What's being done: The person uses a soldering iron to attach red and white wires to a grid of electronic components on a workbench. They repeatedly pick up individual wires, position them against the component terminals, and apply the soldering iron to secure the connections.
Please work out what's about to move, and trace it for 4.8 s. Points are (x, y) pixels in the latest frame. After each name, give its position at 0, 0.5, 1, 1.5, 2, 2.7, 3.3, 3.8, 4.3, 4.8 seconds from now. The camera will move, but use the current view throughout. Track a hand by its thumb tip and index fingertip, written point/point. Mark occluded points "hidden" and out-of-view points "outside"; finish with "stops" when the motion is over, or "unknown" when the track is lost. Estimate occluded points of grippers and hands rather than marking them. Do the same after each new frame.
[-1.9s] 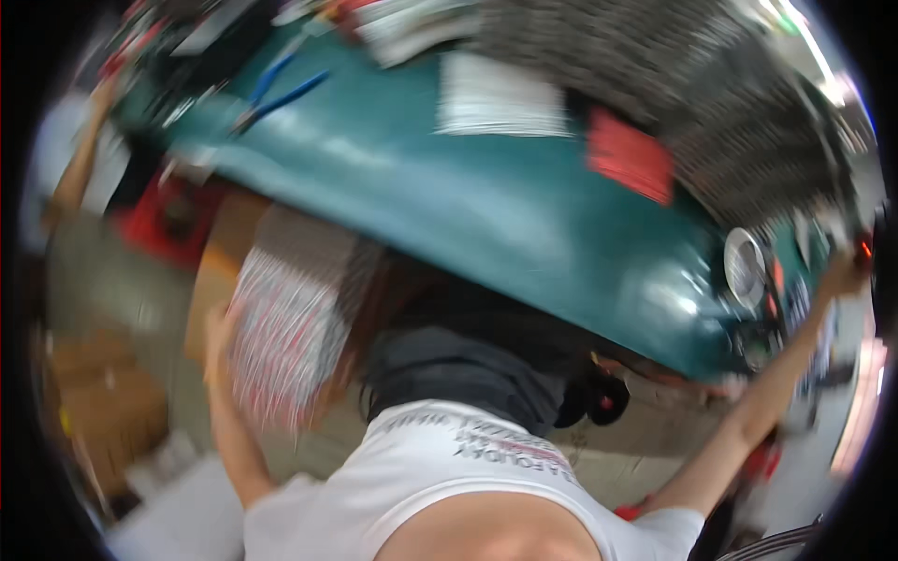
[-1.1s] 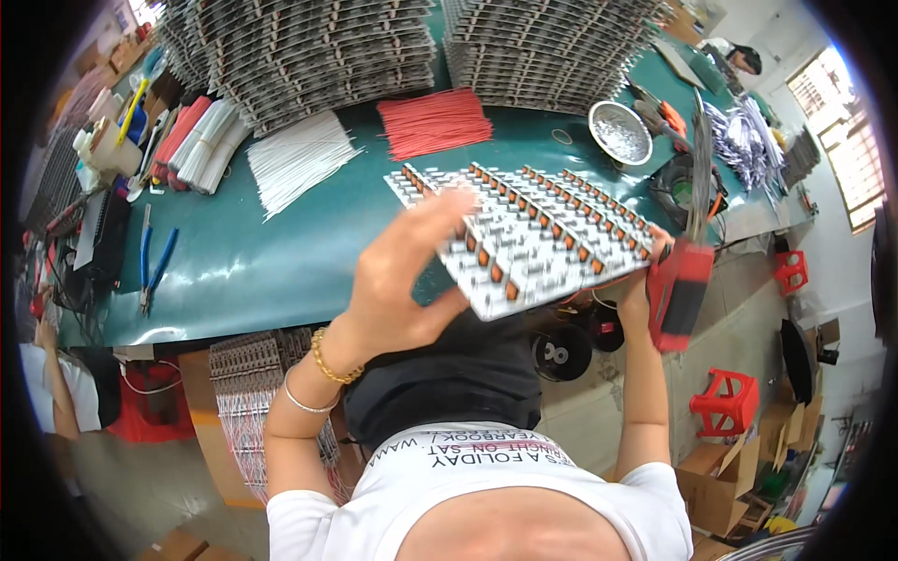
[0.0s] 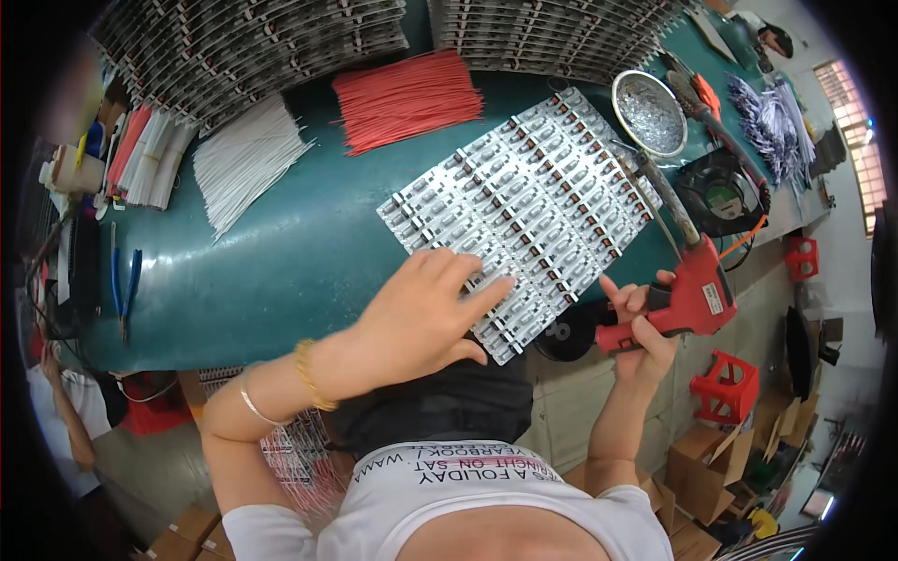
red soldering gun: (693, 280) (666, 278) (647, 271) (563, 318) (547, 306) (565, 323) (555, 330) (568, 341) (559, 337) (569, 339)
bunch of red wires: hidden (411, 105) (387, 133) (349, 240) (351, 241) (342, 228) (355, 252) stops
left hand: (466, 319)/(498, 273) (436, 124)/(430, 115) (364, 149)/(356, 153) (347, 251)/(333, 263) (344, 257)/(333, 258) (334, 246)/(326, 248) (355, 261)/(343, 265) (358, 260)/(347, 264) unknown
right hand: (634, 324)/(660, 267) (624, 332)/(628, 275) (647, 325)/(605, 284) (543, 386)/(532, 319) (528, 370)/(518, 340) (539, 397)/(536, 334) (532, 402)/(524, 360) (547, 419)/(535, 358) (533, 413)/(532, 355) (539, 414)/(535, 347)

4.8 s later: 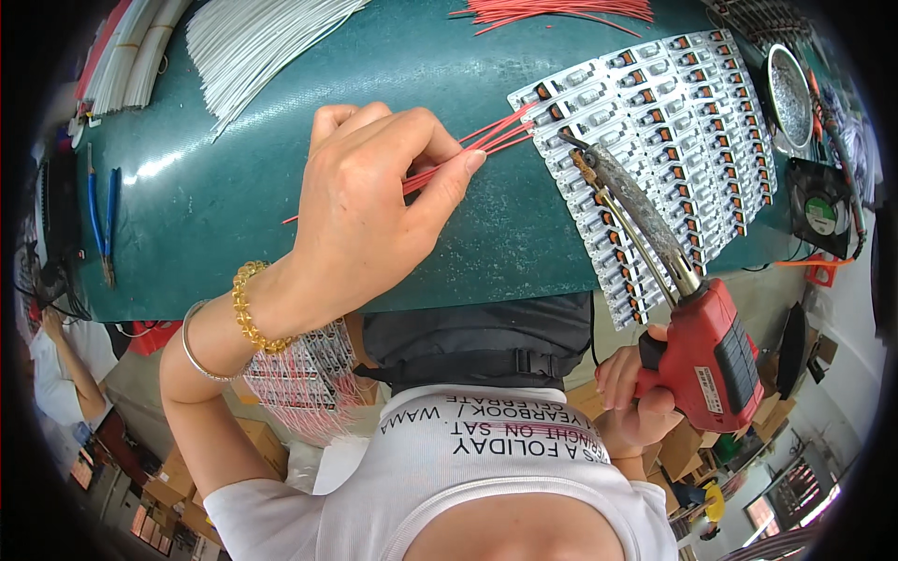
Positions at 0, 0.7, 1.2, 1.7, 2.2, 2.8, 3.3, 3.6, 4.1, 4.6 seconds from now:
red soldering gun: (699, 325) (693, 337) (697, 340) (698, 358) (687, 350) (699, 362) (687, 367) (698, 373) (683, 359) (695, 371)
bunch of red wires: (460, 151) (474, 166) (475, 165) (479, 184) (484, 182) (481, 175) (477, 187) stops
left hand: (465, 164)/(445, 167) (476, 182)/(454, 189) (475, 181)/(456, 189) (483, 217)/(470, 225) (492, 210)/(474, 219) (487, 203)/(477, 212) (502, 230)/(490, 239) stops
right hand: (663, 410)/(647, 312) (656, 412)/(645, 337) (668, 420)/(655, 327) (673, 432)/(651, 337) (664, 429)/(646, 345) (667, 434)/(654, 339) (661, 440)/(650, 368) (656, 445)/(656, 358) (662, 435)/(652, 348) (666, 438)/(647, 344)

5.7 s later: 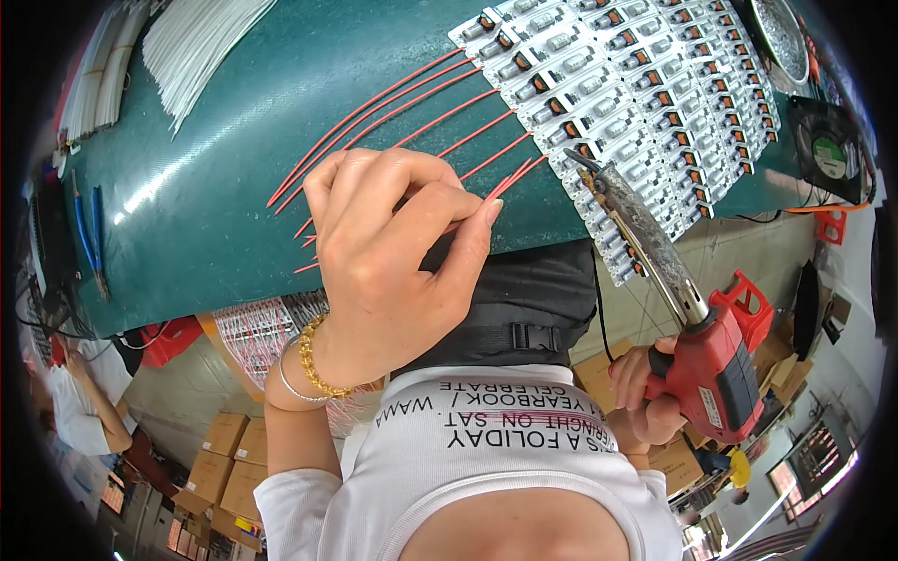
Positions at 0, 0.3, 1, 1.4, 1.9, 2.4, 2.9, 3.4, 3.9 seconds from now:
red soldering gun: (704, 351) (707, 351) (686, 359) (693, 362) (691, 369) (699, 375) (722, 345) (727, 355) (695, 380)
bunch of red wires: (438, 143) (440, 142) (446, 142) (450, 142) (447, 138) (448, 140) (447, 100) stops
single red wire: hidden hidden hidden hidden hidden hidden hidden (480, 26) (568, 234)
left hand: (470, 208)/(464, 214) (473, 202)/(469, 199) (497, 215)/(491, 217) (495, 209)/(499, 202) (530, 209)/(532, 209) (534, 208)/(536, 212) (437, 142)/(424, 134) (425, 64)/(422, 66) (528, 234)/(536, 238)
right hand: (666, 428)/(657, 326) (672, 424)/(658, 318) (652, 426)/(648, 348) (658, 430)/(655, 334) (657, 444)/(650, 361) (656, 427)/(654, 350) (692, 410)/(686, 324) (690, 420)/(682, 332) (658, 440)/(661, 359)

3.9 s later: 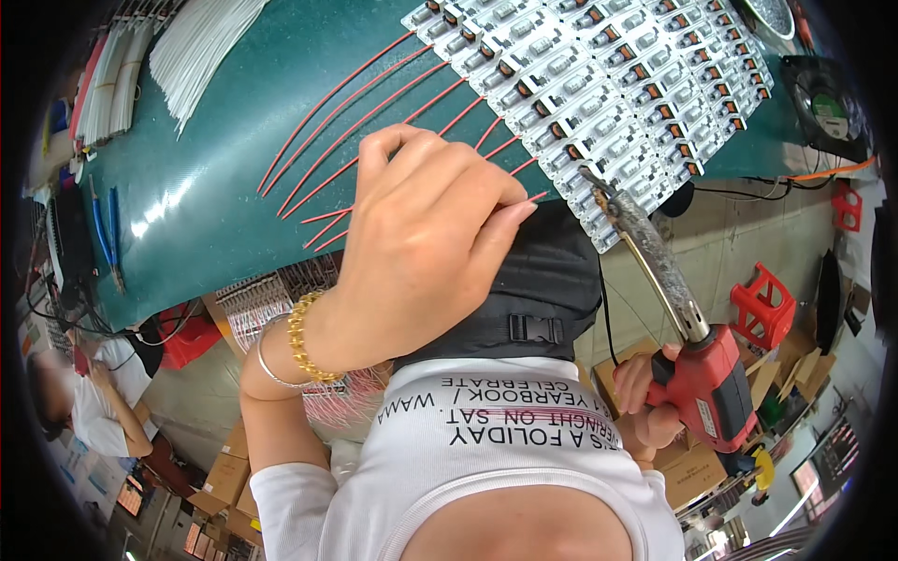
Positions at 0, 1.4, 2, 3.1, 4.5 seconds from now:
red soldering gun: (703, 365) (694, 356) (724, 332) (734, 357) (689, 360)
single red wire: (535, 198) (549, 182) (527, 198) stops
bunch of red wires: hidden hidden hidden (510, 175) (521, 212)
left hand: (500, 205)/(504, 205) (529, 185)/(514, 201) (507, 149)/(494, 148) (484, 180)/(466, 175) (503, 224)/(493, 232)
right hand: (663, 431)/(666, 343) (664, 420)/(665, 333) (695, 397)/(685, 305) (696, 419)/(693, 326) (660, 420)/(648, 351)

